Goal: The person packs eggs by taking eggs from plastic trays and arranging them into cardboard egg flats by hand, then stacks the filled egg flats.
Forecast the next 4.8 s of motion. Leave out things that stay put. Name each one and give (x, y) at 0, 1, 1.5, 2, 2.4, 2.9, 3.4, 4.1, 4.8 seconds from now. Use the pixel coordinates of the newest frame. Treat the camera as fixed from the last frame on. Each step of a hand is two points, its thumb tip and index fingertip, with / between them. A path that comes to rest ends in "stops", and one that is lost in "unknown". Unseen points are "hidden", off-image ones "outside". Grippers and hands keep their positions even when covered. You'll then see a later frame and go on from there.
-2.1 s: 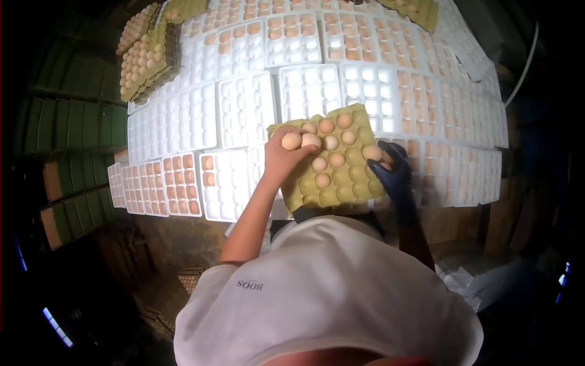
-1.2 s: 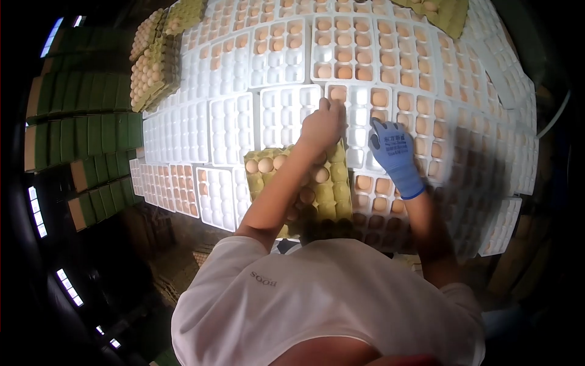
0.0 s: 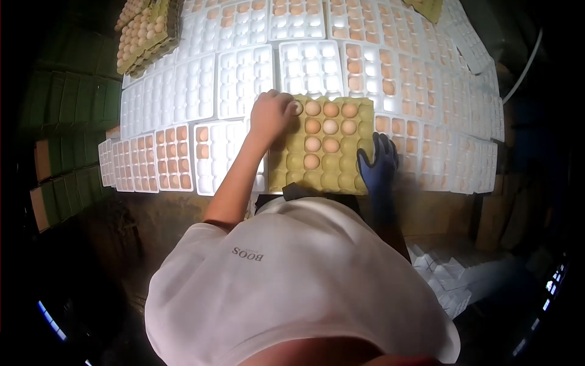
brown egg: (349, 110) (349, 108) (392, 119) hidden hidden hidden hidden hidden hidden
brown egg: (348, 126) (377, 134) (391, 138) hidden hidden hidden hidden hidden hidden
brown egg: (331, 145) (331, 145) (331, 145) (330, 146) (330, 146) (386, 108) hidden hidden hidden
brown egg: (313, 144) (311, 145) (308, 139) (316, 126) (313, 129) (315, 135) (311, 139) (366, 47) (350, 80)
brown egg: (312, 161) (301, 155) (296, 152) hidden hidden hidden hidden hidden hidden
brown egg: (313, 126) (313, 126) hidden hidden hidden hidden hidden (379, 55) (371, 55)
left hand: (292, 105)/(290, 100) (310, 150)/(310, 141) (303, 134)/(311, 133) (314, 129)/(323, 115) (314, 129)/(324, 117) (320, 137)/(328, 123) (318, 137)/(324, 122) (381, 53)/(371, 44) (365, 89)/(355, 80)
right hand: (361, 151)/(376, 134) (355, 113)/(356, 96) (377, 124)/(378, 110) (338, 150)/(333, 130) (338, 151)/(338, 132) (395, 103)/(398, 91) (372, 65)/(373, 53) (419, 123)/(423, 112) (380, 80)/(384, 66)

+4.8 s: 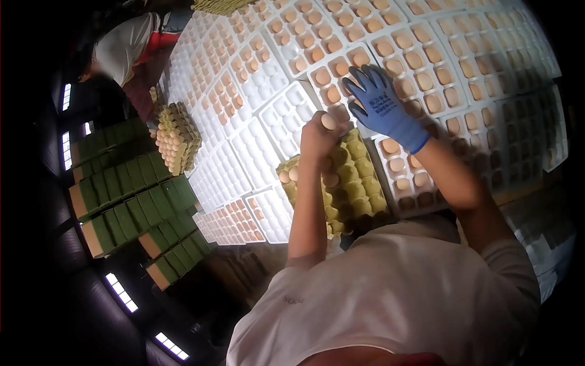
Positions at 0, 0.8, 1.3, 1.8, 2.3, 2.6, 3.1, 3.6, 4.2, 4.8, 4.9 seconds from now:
brown egg: (329, 121) (338, 136) (343, 146) hidden hidden hidden hidden hidden hidden hidden hidden
pale egg: (331, 179) (331, 179) (331, 179) (333, 185) (333, 174) (334, 165) (361, 201) (387, 208) (325, 123) (313, 117) (312, 116)
brown egg: (325, 164) (325, 164) (325, 164) (325, 164) (327, 166) (323, 160) (357, 183) (395, 193) (316, 115) (292, 98) (292, 97)
brown egg: (310, 168) (310, 168) (310, 168) (310, 168) (310, 168) (310, 168) (310, 168) hidden hidden (271, 120) (271, 119)
pale egg: (295, 173) hidden hidden (296, 178) (295, 181) (291, 179) (274, 176) (296, 182) (260, 139) (274, 132) (276, 131)
left hand: (345, 127)/(332, 119) (341, 141)/(341, 128) (306, 152)/(299, 142) (296, 185)/(293, 173) (301, 188)/(296, 176) (296, 184)/(292, 172) (268, 175)/(274, 167) (301, 185)/(295, 176) (270, 135)/(260, 131) (285, 131)/(274, 126) (286, 132)/(275, 128)
right hand: (354, 107)/(351, 85) (361, 192)/(368, 173) (371, 193)/(376, 177) (328, 199)/(321, 183) (328, 187)/(319, 168) (314, 181)/(315, 163) (343, 211)/(343, 183) (368, 206)/(371, 191) (308, 134)/(307, 113) (294, 122)/(281, 110) (297, 126)/(283, 113)

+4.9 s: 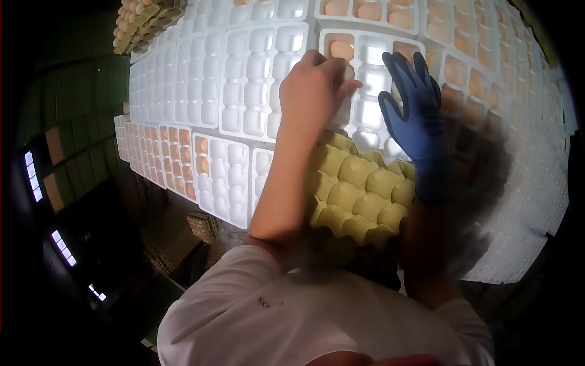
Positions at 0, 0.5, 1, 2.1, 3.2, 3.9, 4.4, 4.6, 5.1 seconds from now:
green cardboard egg flat: (356, 192) (356, 192) (347, 219) hidden (529, 93) hidden hidden hidden hidden
pale egg: (425, 104) (407, 84) (403, 90) (403, 90) (403, 90) (403, 90) (403, 90) hidden hidden
left hand: (356, 85)/(341, 65) (349, 84)/(344, 59) (334, 107)/(317, 73) (299, 230)/(291, 207) (278, 215)/(245, 195) (275, 219)/(244, 195) (274, 212)/(242, 191) (263, 240)/(234, 223) (257, 325)/(260, 325)
right hand: (385, 93)/(389, 60) (396, 76)/(408, 55) (438, 206)/(480, 198) (542, 165)/(545, 145) (503, 110)/(494, 82) (351, 210)/(374, 176) (357, 207)/(369, 180) (361, 205)/(372, 180) (223, 226)/(202, 206)

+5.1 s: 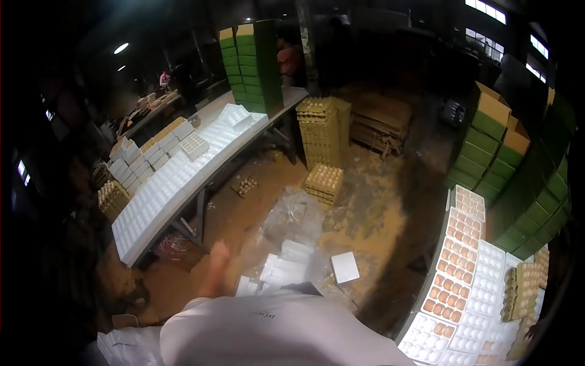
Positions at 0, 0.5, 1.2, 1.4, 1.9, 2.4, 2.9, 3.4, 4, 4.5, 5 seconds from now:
left hand: (229, 243)/(224, 242) (273, 311)/(268, 308) (301, 292)/(295, 291) (320, 277)/(314, 277) (459, 244)/(469, 240) (458, 246)/(467, 242) (459, 245)/(468, 242) (458, 245)/(466, 242) (477, 333)/(486, 333) (480, 351)/(487, 352) (476, 365)/(479, 365)
right hand: (412, 349)/(433, 346) (423, 354)/(442, 351) outside unknown

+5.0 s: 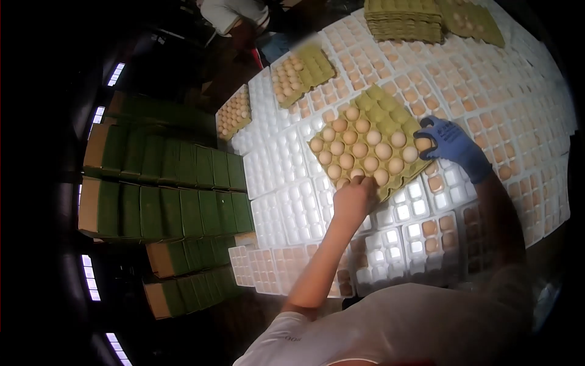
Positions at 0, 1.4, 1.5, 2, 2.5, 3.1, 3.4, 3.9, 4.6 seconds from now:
brown egg: hidden hidden hidden hidden hidden hidden hidden (408, 258) (389, 255)
brown egg: (423, 144) (412, 148) (411, 149) (415, 147) (420, 140) (411, 145) (408, 149) (391, 258) (388, 266)
brown egg: (409, 154) (409, 154) (409, 154) (409, 154) (409, 154) (409, 154) (409, 154) (399, 247) (393, 269)
brown egg: hidden hidden hidden (349, 262) (311, 298) (351, 285) (360, 297) hidden hidden
left hand: (371, 193)/(368, 186) (381, 181)/(381, 175) (386, 176)/(385, 171) (362, 257)/(363, 252) (324, 294)/(323, 291) (359, 281)/(359, 275) (371, 297)/(360, 290) (372, 294)/(362, 287) (378, 282)/(369, 266)
right hand: (425, 156)/(419, 136) (408, 158)/(412, 134) (406, 157)/(416, 131) (409, 154)/(418, 135) (410, 146)/(421, 133) (404, 150)/(417, 139) (404, 153)/(414, 137) (390, 263)/(392, 252) (380, 296)/(373, 290)

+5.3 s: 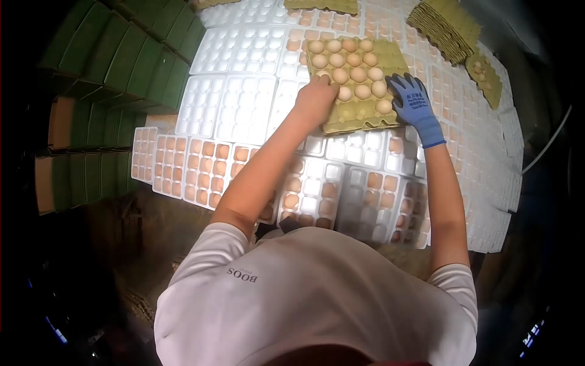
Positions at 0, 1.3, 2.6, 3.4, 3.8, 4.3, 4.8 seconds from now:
brown egg: (384, 106) (338, 176) hidden hidden hidden hidden hidden
brown egg: (379, 89) (347, 185) hidden hidden hidden hidden hidden
brown egg: (345, 92) (316, 171) hidden hidden hidden hidden hidden
pale egg: hidden hidden (381, 90) (381, 90) (387, 91) (398, 79) (409, 67)
pale egg: hidden hidden (377, 74) (377, 74) (377, 74) (375, 74) (408, 51)
brown egg: hidden hidden (326, 73) (326, 73) (328, 75) (315, 72) (302, 68)
brown egg: hidden hidden (324, 58) (324, 58) (324, 58) (322, 62) (301, 54)
left hand: (329, 101)/(333, 93) (319, 174)/(317, 163) (328, 227)/(340, 204) (333, 155)/(335, 142) (326, 83)/(327, 72) (321, 72)/(325, 58) (293, 47)/(311, 45)
right hand: (397, 97)/(393, 77) (336, 183)/(342, 171) (345, 263)/(366, 260) (423, 191)/(433, 178) (388, 95)/(392, 75) (378, 79)/(376, 63) (418, 56)/(405, 40)

